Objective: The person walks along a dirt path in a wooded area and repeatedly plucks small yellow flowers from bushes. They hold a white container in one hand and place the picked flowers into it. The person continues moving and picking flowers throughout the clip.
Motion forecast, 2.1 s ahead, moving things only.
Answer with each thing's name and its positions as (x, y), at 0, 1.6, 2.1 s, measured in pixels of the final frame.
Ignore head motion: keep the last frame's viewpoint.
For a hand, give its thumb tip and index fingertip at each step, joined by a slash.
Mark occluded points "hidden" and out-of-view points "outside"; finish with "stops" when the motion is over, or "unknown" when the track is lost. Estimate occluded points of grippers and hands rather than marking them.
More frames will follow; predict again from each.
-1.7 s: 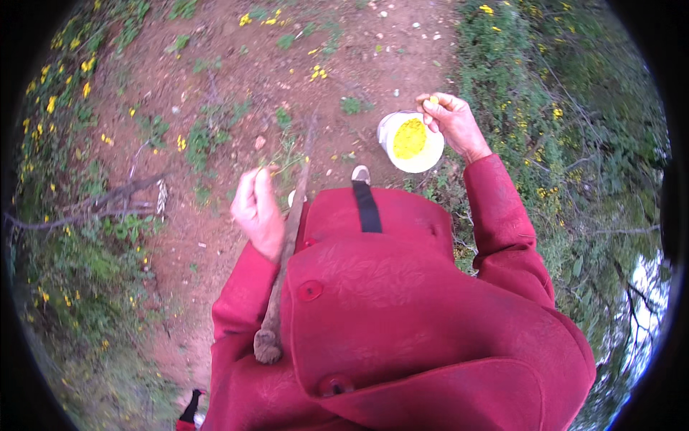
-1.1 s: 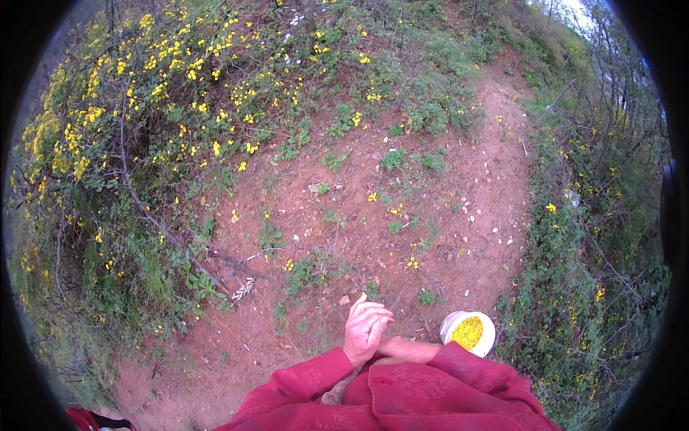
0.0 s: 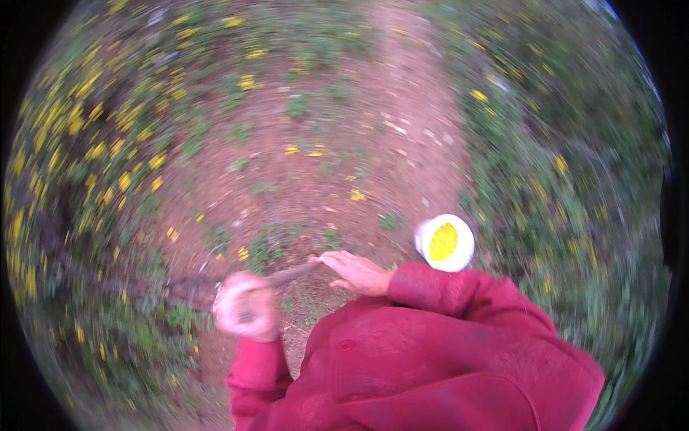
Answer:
wooden walking stick: (284, 276) (433, 81) (419, 66)
left hand: (264, 285)/(258, 285) (433, 30)/(424, 38) (407, 15)/(400, 19)
right hand: (334, 284)/(321, 259) (423, 271)/(422, 272) (443, 261)/(443, 266)

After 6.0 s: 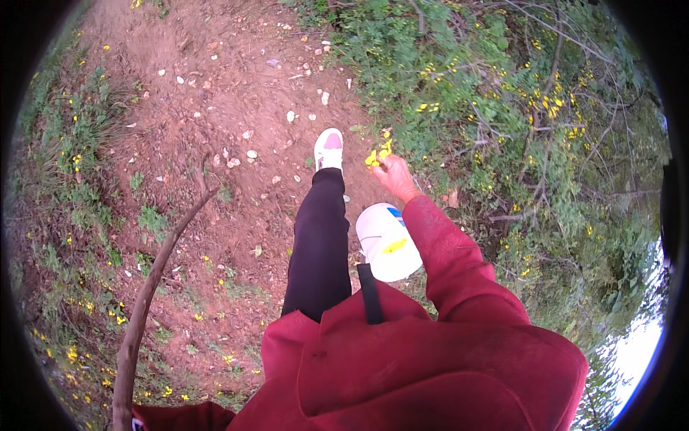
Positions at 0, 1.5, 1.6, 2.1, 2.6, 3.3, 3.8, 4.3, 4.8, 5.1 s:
wooden walking stick: (150, 289) (318, 393) stops
leafy sprig with yellow flowers: hidden hidden hidden hidden hidden (387, 267) (399, 226) (414, 237) (400, 242) (404, 249)
small bunch of yellow flowers: (379, 154) (380, 172) (378, 170) (384, 178) (404, 236) hidden hidden hidden hidden hidden
handful of yellow blossoms: hidden hidden hidden hidden hidden hidden hidden (463, 255) (438, 252) (440, 264)
left hand: (92, 418)/(83, 412) (378, 191)/(376, 174) (370, 187)/(367, 167) (373, 215)/(381, 188) (373, 187)/(362, 175) (392, 233)/(392, 250) (393, 210)/(391, 199) (419, 249)/(416, 219) (419, 268)/(415, 255) (422, 273)/(418, 266)
right hand: (374, 168)/(376, 163) (371, 193)/(371, 183) (371, 194)/(369, 185) (370, 145)/(368, 155) (393, 209)/(384, 218) (466, 235)/(452, 224) (474, 260)/(465, 232) (443, 262)/(441, 246) (459, 251)/(446, 230) (450, 270)/(431, 244)

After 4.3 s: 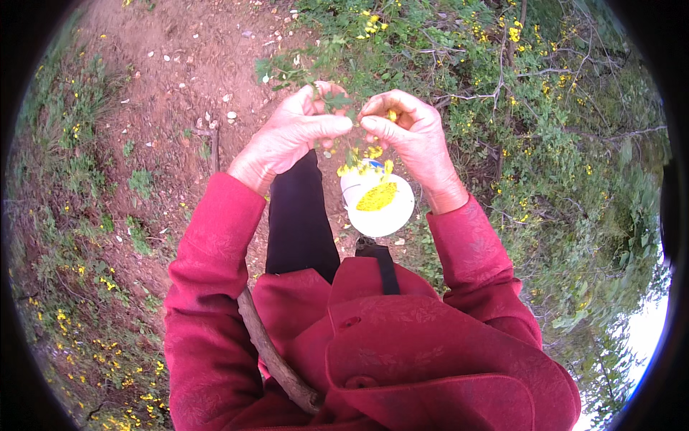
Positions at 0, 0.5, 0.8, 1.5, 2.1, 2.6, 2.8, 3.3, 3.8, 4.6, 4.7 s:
leafy sprig with yellow flowers: (334, 103) (326, 118) (328, 120) (325, 119) (341, 119) (354, 108) (356, 111) (355, 107) (347, 95) (358, 100) (359, 102)
handful of yellow blossoms: (392, 114) (366, 119) (369, 130) (382, 139) (391, 146) (396, 134) (389, 126) (392, 125) (419, 130) (399, 141) (395, 141)
left hand: (343, 118)/(343, 98) (353, 145)/(349, 135) (353, 147)/(351, 143) (353, 146)/(345, 140) (338, 110)/(352, 107) (351, 120)/(359, 112) (353, 120)/(363, 112) (353, 114)/(361, 116) (344, 105)/(347, 107) (346, 106)/(350, 111) (347, 108)/(352, 114)
right hand: (367, 121)/(364, 109) (385, 110)/(372, 99) (377, 128)/(358, 114) (430, 105)/(424, 96) (382, 147)/(377, 139) (383, 128)/(382, 123) (379, 132)/(381, 126) (387, 122)/(383, 118) (420, 119)/(410, 113) (416, 124)/(398, 120) (412, 129)/(384, 126)

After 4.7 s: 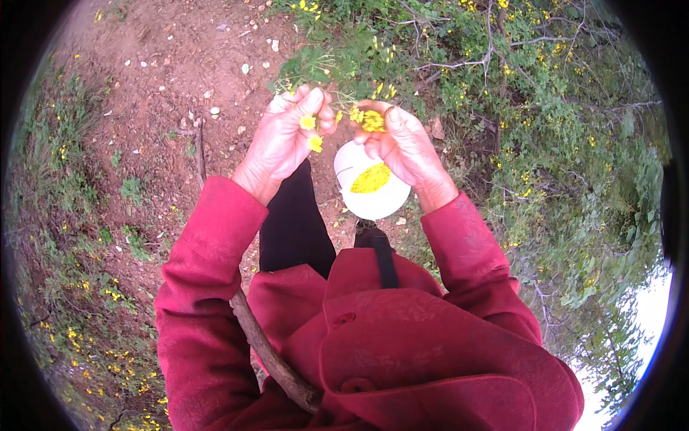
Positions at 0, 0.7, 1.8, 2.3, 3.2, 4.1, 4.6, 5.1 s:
leafy sprig with yellow flowers: (326, 82) (317, 85) (315, 86) (312, 80) (316, 93) (349, 123) (341, 128) (347, 143)
handful of yellow blossoms: (372, 121) hidden (364, 126) (399, 177) hidden hidden hidden hidden
left hand: (314, 91)/(320, 96) (314, 96)/(318, 98) (320, 99)/(320, 102) (314, 98)/(315, 98) (339, 135)/(337, 126) (344, 119)/(347, 120) (345, 125)/(341, 127) (349, 137)/(345, 142)
right hand: (390, 106)/(360, 105) (365, 120)/(356, 115) (348, 119)/(346, 117) (388, 180)/(383, 177) (318, 114)/(322, 103) (362, 111)/(354, 106) (345, 137)/(343, 114) (370, 128)/(369, 118)

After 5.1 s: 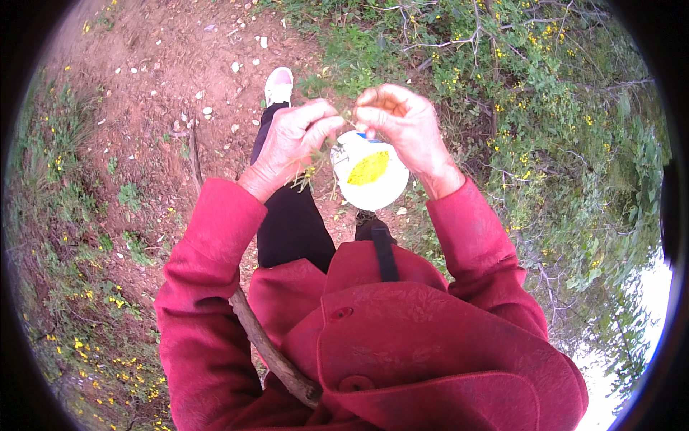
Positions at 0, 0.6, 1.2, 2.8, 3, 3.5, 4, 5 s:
leafy sprig with yellow flowers: (338, 129) (316, 120) (318, 155) (322, 159) (324, 159) (328, 161) (320, 154) (288, 165)
left hand: (339, 123)/(336, 128) (318, 106)/(318, 112) (340, 160)/(335, 160) (349, 122)/(337, 133) (347, 123)/(338, 137) (347, 137)/(334, 143) (336, 119)/(331, 132) (274, 79)/(284, 89)
right hand: (360, 112)/(359, 103) (391, 173)/(394, 163) (378, 83)/(379, 79) (356, 112)/(354, 106) (369, 110)/(366, 105) (341, 125)/(340, 115) (385, 105)/(373, 104) (352, 174)/(352, 156)

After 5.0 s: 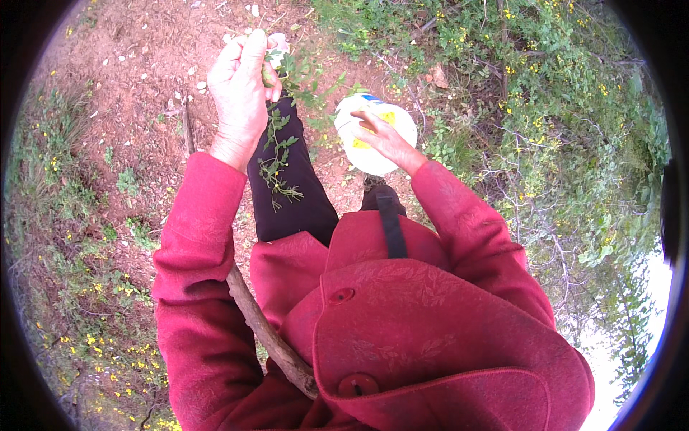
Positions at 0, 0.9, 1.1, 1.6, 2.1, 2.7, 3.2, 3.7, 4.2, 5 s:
leafy sprig with yellow flowers: (280, 127) (339, 138) (341, 129) (356, 116) (377, 134) (369, 139) (357, 121) (354, 118) (356, 117) (366, 117)
left hand: (257, 36)/(270, 46) (332, 97)/(332, 109) (327, 87)/(322, 101) (333, 80)/(329, 90) (349, 95)/(347, 103) (356, 107)/(349, 115) (345, 93)/(340, 88) (340, 84)/(335, 81) (345, 87)/(341, 82) (345, 85)/(341, 82)
right hand: (356, 136)/(355, 117) (342, 95)/(335, 107) (391, 57)/(370, 62) (378, 81)/(377, 73) (410, 82)/(407, 72) (377, 101)/(371, 89) (383, 100)/(368, 101) (373, 95)/(366, 89) (376, 86)/(371, 84) (387, 94)/(386, 89)

